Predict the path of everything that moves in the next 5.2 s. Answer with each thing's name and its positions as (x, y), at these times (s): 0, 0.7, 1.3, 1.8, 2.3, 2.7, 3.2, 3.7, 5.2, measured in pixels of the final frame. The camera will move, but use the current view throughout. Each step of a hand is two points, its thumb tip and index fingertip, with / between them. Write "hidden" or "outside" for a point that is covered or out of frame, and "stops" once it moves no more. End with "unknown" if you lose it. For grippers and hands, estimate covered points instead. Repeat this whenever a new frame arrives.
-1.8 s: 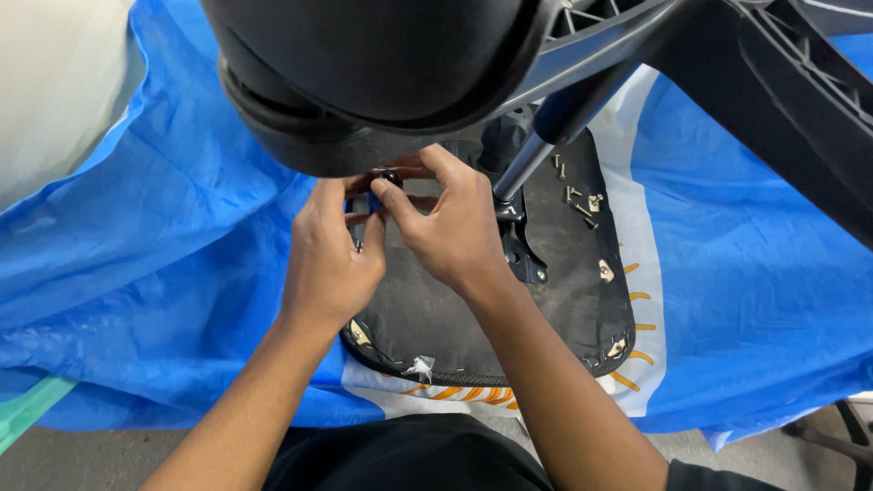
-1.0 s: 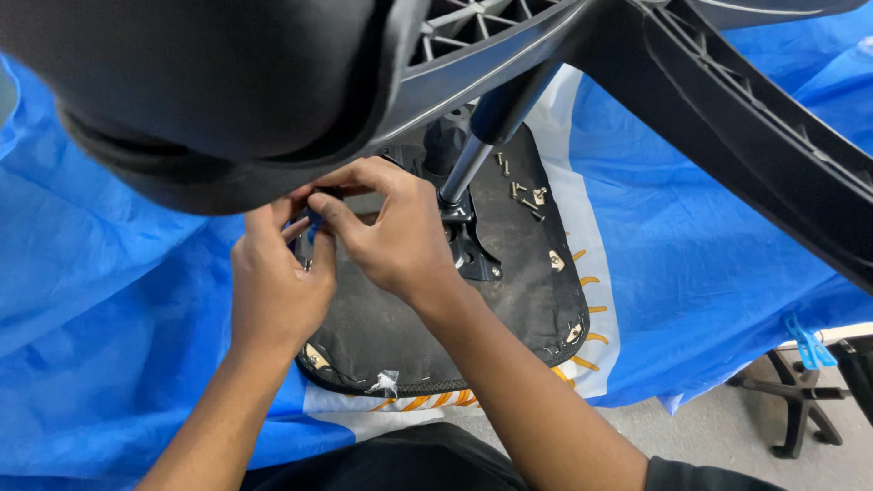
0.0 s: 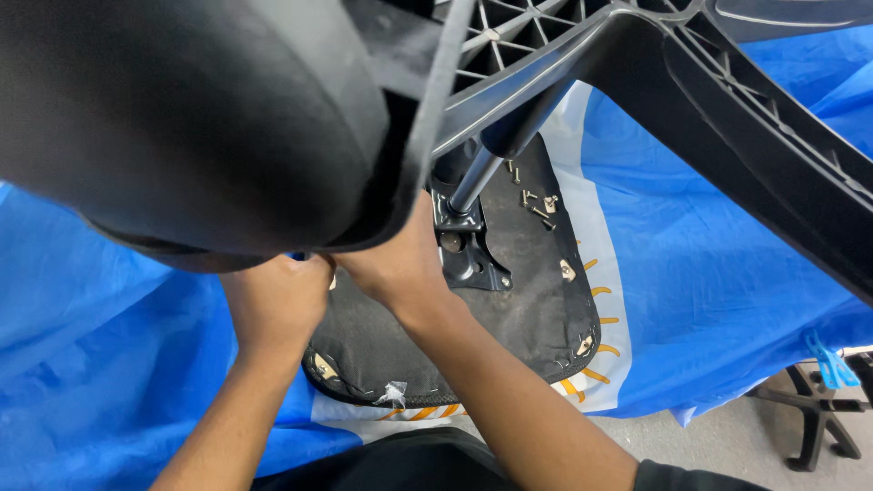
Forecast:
black and blue screwdriver: (299, 256) (299, 242) (320, 222) (315, 230) (317, 229) (316, 223) (314, 229) (323, 230) (313, 227)
left hand: (325, 241)/(307, 213) (332, 221)/(311, 195) (339, 229)/(309, 186) (338, 234)/(307, 200) (336, 236)/(299, 182) (324, 240)/(305, 186) (331, 248)/(307, 195) (328, 250)/(320, 196) (333, 240)/(305, 194)
right hand: (309, 229)/(335, 185) (299, 207)/(318, 194) (310, 205)/(307, 179) (324, 232)/(303, 194) (327, 245)/(321, 200) (317, 235)/(323, 187) (300, 245)/(323, 205) (355, 229)/(329, 181) (317, 239)/(323, 192)

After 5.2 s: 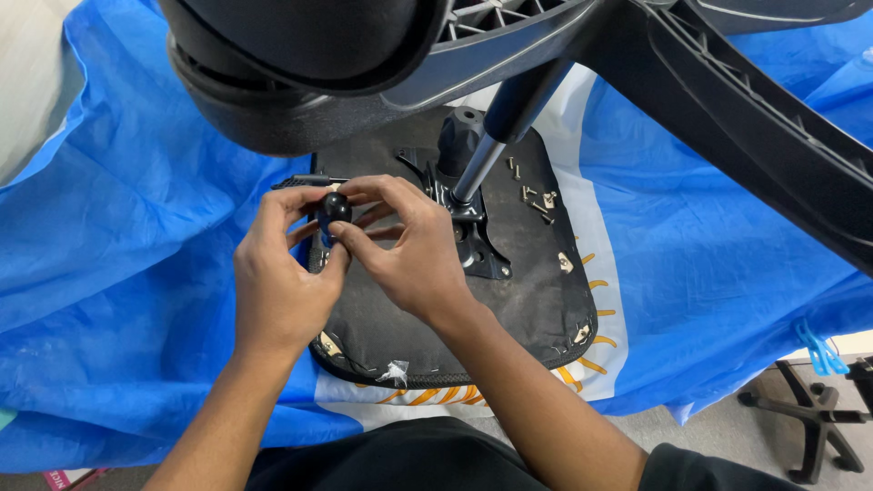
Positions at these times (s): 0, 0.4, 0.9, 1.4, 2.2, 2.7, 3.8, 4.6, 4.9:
right hand: (335, 234)/(342, 192) (326, 228)/(337, 194) (327, 229)/(341, 187) (324, 234)/(349, 212) (343, 220)/(336, 182) (326, 227)/(342, 191) (333, 234)/(333, 196) (326, 233)/(336, 202) (330, 229)/(332, 193)

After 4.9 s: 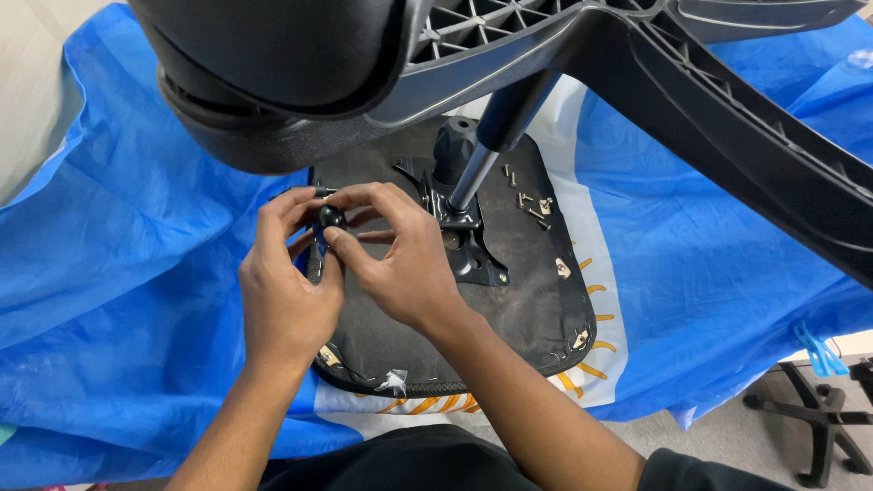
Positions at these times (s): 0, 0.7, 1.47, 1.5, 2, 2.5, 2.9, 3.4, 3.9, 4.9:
left hand: (338, 244)/(313, 199) (346, 247)/(321, 216) (348, 239)/(317, 195) (350, 239)/(317, 195) (350, 235)/(320, 197) (345, 243)/(313, 188) (344, 246)/(318, 197) (344, 245)/(320, 206) (346, 244)/(319, 210) (341, 250)/(310, 202)
right hand: (327, 236)/(329, 201) (330, 240)/(337, 205) (329, 234)/(331, 199) (328, 235)/(331, 198) (334, 232)/(336, 199) (328, 237)/(328, 202) (329, 238)/(336, 206) (321, 243)/(333, 209) (333, 237)/(355, 213) (318, 250)/(330, 206)

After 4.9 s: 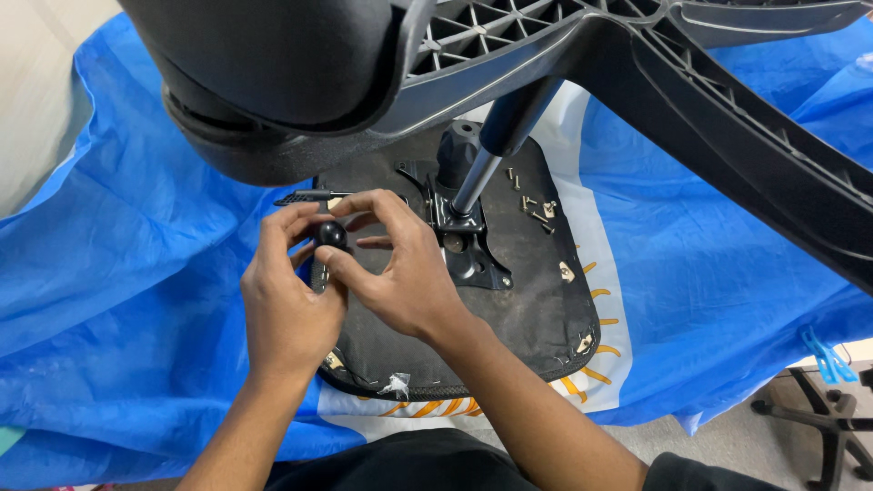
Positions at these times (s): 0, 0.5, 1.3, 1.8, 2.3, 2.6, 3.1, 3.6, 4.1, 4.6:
left hand: (345, 256)/(315, 209) (343, 260)/(328, 217) (359, 252)/(325, 210) (356, 252)/(332, 199) (356, 260)/(342, 213) (347, 254)/(324, 190) (341, 254)/(316, 180) (340, 253)/(329, 199) (337, 252)/(317, 181) (342, 267)/(346, 220)
right hand: (321, 256)/(334, 213) (321, 256)/(350, 217) (327, 243)/(333, 211) (331, 250)/(342, 208) (328, 252)/(357, 223) (337, 249)/(345, 212) (332, 251)/(333, 210) (335, 248)/(346, 209) (339, 253)/(329, 209) (337, 265)/(367, 225)

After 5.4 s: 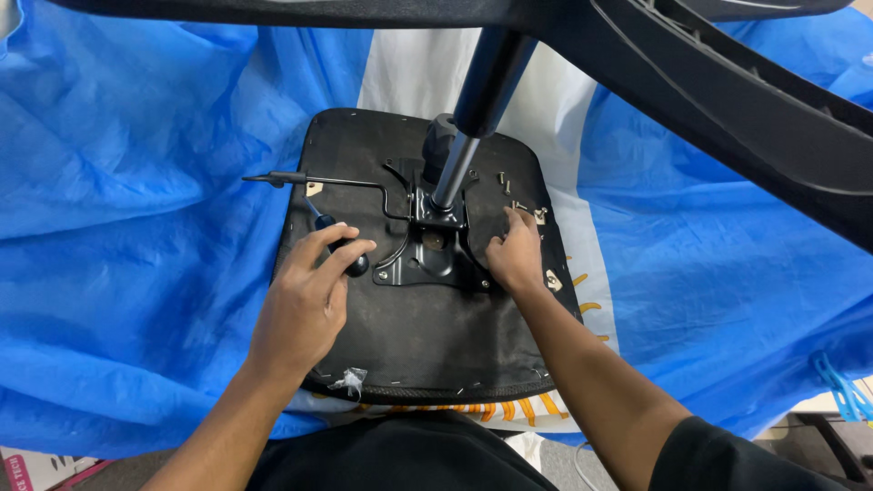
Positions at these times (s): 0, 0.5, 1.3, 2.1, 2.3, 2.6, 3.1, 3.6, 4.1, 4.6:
black and blue screwdriver: (336, 237) (333, 241) (324, 299) (415, 376) (458, 376) (492, 370) (492, 366) (489, 360) (491, 360) (500, 362)
small metal screw: (513, 206) (501, 218) (474, 244) (506, 330) (526, 338) (556, 343) (565, 349) (562, 362) stops
left hand: (345, 276)/(367, 242) (346, 279)/(367, 243) (355, 325)/(368, 277) (448, 366)/(429, 354) (487, 368)/(470, 352) (513, 360)/(499, 347) (509, 359)/(502, 349) (506, 354)/(498, 342) (508, 355)/(502, 348) (525, 355)/(513, 345)
right hand: (500, 239)/(508, 207) (497, 232)/(503, 221) (474, 229)/(481, 243) (500, 319)/(496, 310) (512, 323)/(509, 316) (535, 331)/(531, 317) (537, 342)/(533, 330) (529, 355)/(523, 344) stops

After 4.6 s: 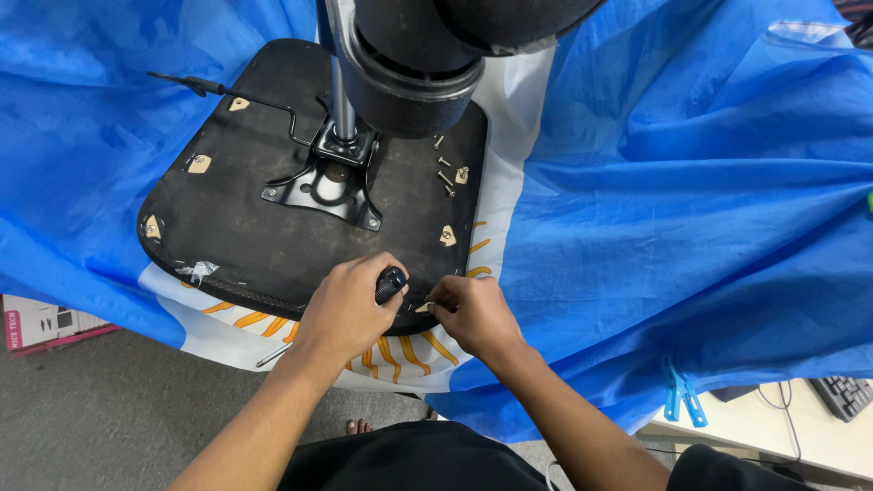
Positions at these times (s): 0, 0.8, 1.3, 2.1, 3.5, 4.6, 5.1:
black and blue screwdriver: (379, 292) (383, 301) (381, 300) (374, 301) (390, 278) (481, 230) (478, 244)
left hand: (405, 292)/(399, 281) (409, 302)/(405, 291) (411, 300)/(405, 293) (403, 299)/(398, 289) (417, 285)/(398, 261) (464, 231)/(484, 192) (459, 245)/(483, 206)
right hand: (434, 308)/(433, 298) (434, 304)/(436, 296) (418, 294)/(449, 310) (429, 294)/(458, 318) (438, 304)/(447, 272) (464, 247)/(493, 178) (465, 257)/(490, 194)

